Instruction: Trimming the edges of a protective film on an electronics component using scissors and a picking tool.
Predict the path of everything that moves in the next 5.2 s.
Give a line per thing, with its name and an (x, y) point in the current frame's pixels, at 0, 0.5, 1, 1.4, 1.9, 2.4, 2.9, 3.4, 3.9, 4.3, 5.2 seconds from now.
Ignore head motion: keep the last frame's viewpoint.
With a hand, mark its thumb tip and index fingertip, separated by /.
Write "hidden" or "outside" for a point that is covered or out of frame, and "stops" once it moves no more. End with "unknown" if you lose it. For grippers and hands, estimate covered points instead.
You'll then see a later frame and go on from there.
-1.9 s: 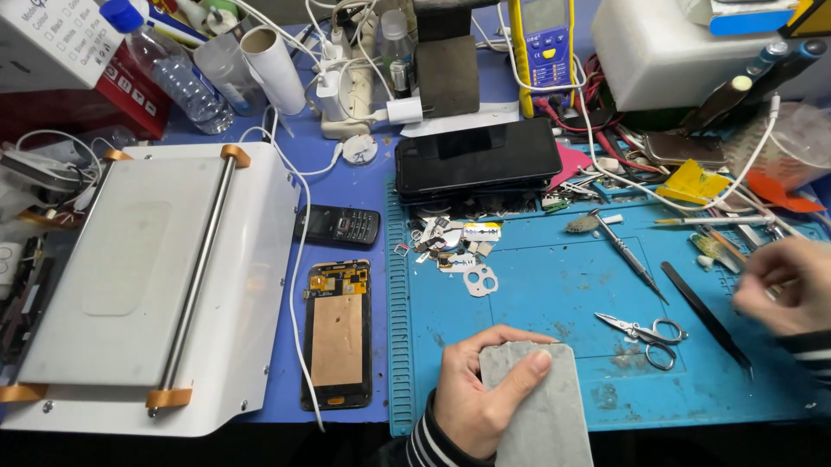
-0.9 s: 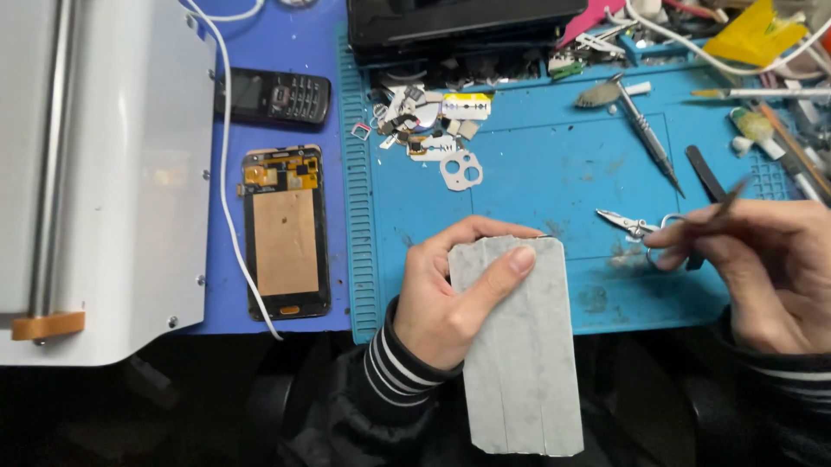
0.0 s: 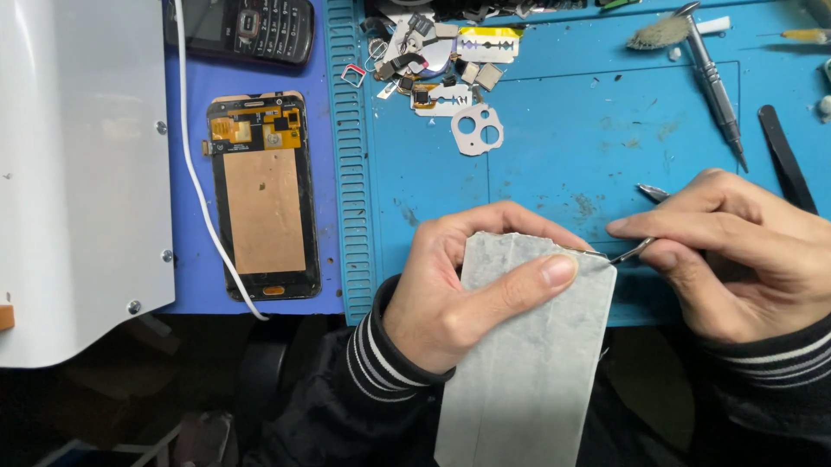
thin metal scalpel: (641, 246) (646, 245) (647, 253) (655, 254) (648, 252) (646, 256) (649, 249) (641, 252) (628, 270) (672, 256) (635, 272)
left hand: (560, 277)/(575, 260) (556, 276)/(571, 255) (558, 277)/(570, 265) (552, 271)/(562, 263) (556, 271)/(564, 262) (552, 278)/(563, 267) (553, 270)/(562, 258) (550, 272)/(558, 259) (549, 274)/(557, 261) (559, 270)/(564, 255) (551, 263)/(556, 248)
right hand: (640, 242)/(634, 222) (638, 245)/(633, 225) (637, 257)/(632, 234) (644, 256)/(645, 235) (642, 242)/(638, 231) (641, 260)/(632, 242) (643, 243)/(641, 233) (641, 250)/(631, 234) (630, 271)/(617, 258) (660, 243)/(655, 228) (673, 275)/(640, 248)

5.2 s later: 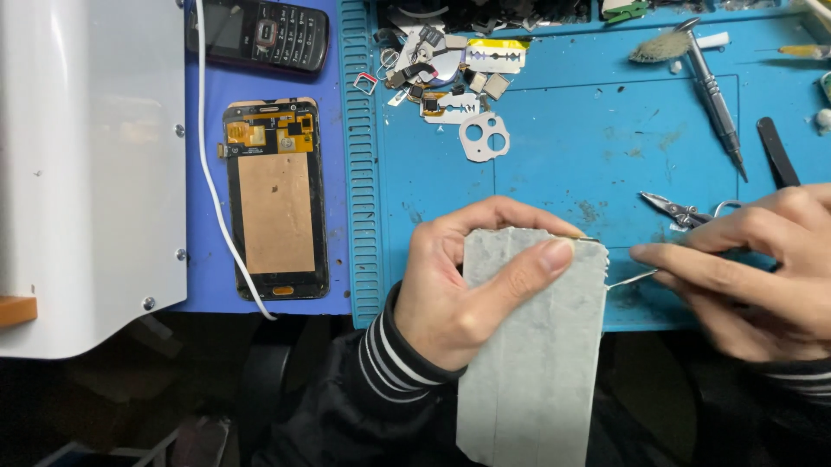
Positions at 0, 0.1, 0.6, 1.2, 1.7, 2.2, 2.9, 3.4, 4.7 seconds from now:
phone-shaped panel covered in pale masking film: (532, 350) (534, 353) (530, 353) (532, 351) (529, 344) (515, 336) (551, 251) (554, 244) (562, 252)
thin metal scalpel: (645, 275) (727, 250) (647, 275) (640, 278) (647, 265) (807, 231) (677, 231) (732, 173) (658, 234)
left hand: (565, 263)/(569, 249) (570, 269)/(576, 255) (566, 266)/(570, 251) (570, 265)/(576, 252) (558, 247)/(562, 234) (531, 228)/(536, 209) (532, 229)/(497, 147) (551, 246)/(551, 158) (571, 248)/(569, 181)
right hand: (684, 278)/(651, 251) (743, 246)/(714, 217) (661, 277)/(637, 251) (673, 284)/(635, 256) (673, 263)/(641, 246) (808, 233)/(754, 202) (617, 285)/(604, 243) (740, 182)/(730, 157) (681, 232)/(660, 213)

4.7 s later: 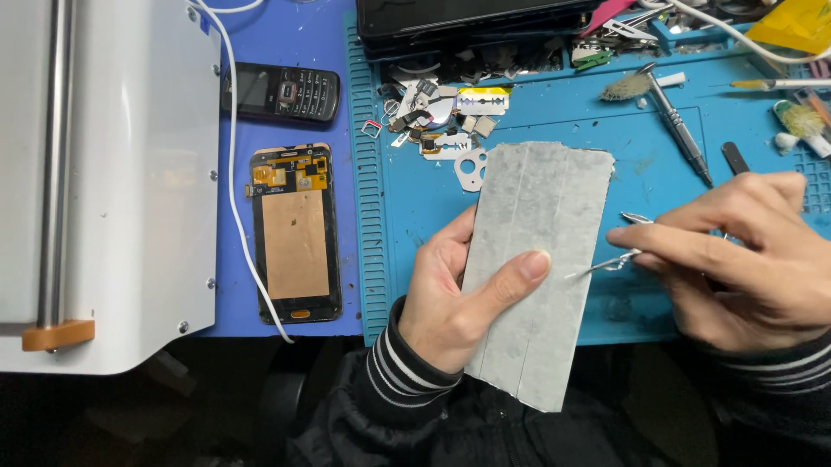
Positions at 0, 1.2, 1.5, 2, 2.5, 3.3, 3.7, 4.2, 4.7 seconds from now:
phone-shaped panel covered in pale masking film: (534, 274) (519, 266) (502, 254) (502, 254) (503, 254) (494, 238) (501, 245) (497, 236) (540, 210)
thin metal scalpel: (623, 258) (607, 289) (651, 252) (614, 295) (600, 289) (614, 270) (589, 291) (636, 256) (623, 268)
left hand: (538, 269)/(537, 214) (519, 258)/(519, 208) (504, 244)/(511, 199) (507, 242)/(505, 189) (507, 245)/(508, 192) (496, 240)/(486, 176) (505, 245)/(497, 183) (502, 246)/(466, 157) (517, 256)/(494, 175)
right hand: (643, 256)/(621, 240) (619, 285)/(598, 272) (655, 253)/(648, 239) (638, 288)/(607, 271) (622, 283)/(595, 271) (624, 264)/(605, 252) (602, 284)/(585, 273) (639, 259)/(634, 242) (626, 272)/(618, 254)

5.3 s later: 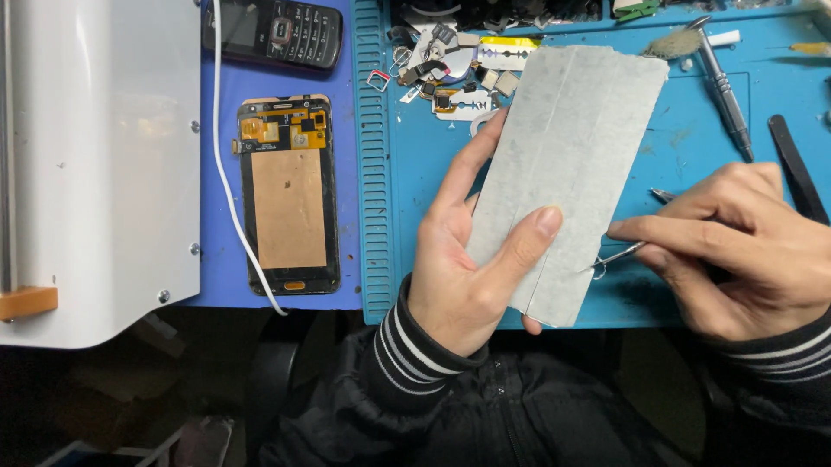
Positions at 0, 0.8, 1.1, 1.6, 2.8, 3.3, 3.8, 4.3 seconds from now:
phone-shaped panel covered in pale masking film: (564, 183) (575, 188) (546, 161) (563, 166) (521, 143) (538, 148) (544, 154) (542, 155)
thin metal scalpel: (628, 250) (626, 265) (712, 208) (691, 243) (713, 238) (749, 231) hidden hidden
left hand: (549, 223)/(507, 115) (543, 219)/(508, 118) (533, 207)/(480, 105) (565, 214)/(489, 95) (526, 173)/(435, 64) (543, 181)/(452, 72) (550, 185)/(462, 75) (546, 185)/(461, 75)
right hand: (644, 252)/(626, 229) (634, 268)/(625, 253) (725, 206)/(707, 188) (605, 245)/(605, 224) (661, 212)/(653, 215) (702, 192)/(690, 150) (689, 193)/(691, 146) (691, 189)/(690, 174)

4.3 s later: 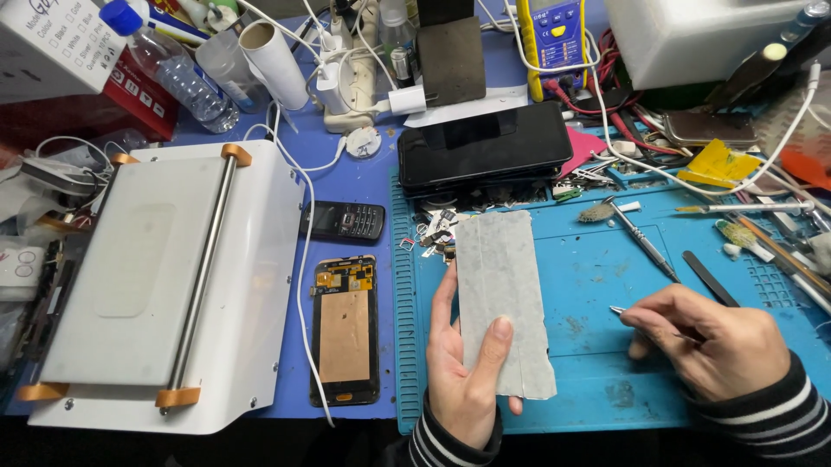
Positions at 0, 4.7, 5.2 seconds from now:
phone-shaped panel covered in pale masking film: (504, 305) (519, 308) (521, 303)
left hand: (505, 322)/(451, 263) (522, 331)/(473, 262) (525, 324)/(473, 261)

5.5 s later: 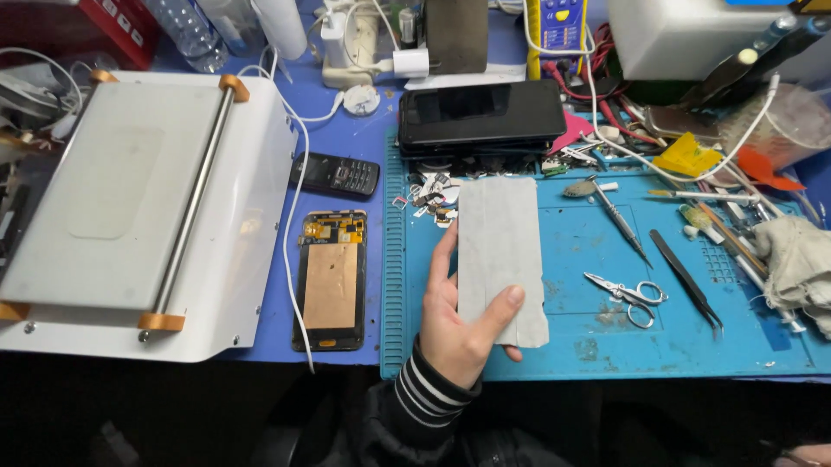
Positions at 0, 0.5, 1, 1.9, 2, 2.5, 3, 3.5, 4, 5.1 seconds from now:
phone-shaped panel covered in pale masking film: (501, 261) (475, 257) (474, 255) (482, 258) (472, 254) stops
thin metal scalpel: hidden (571, 292) (559, 312) (559, 329) (566, 329) (551, 320) (552, 329) (548, 324) (551, 327) (538, 316)
left hand: (516, 295)/(459, 217) (491, 292)/(435, 228) (490, 290)/(438, 226) (485, 282)/(450, 230) (479, 278)/(443, 230) (484, 282)/(438, 229) stops

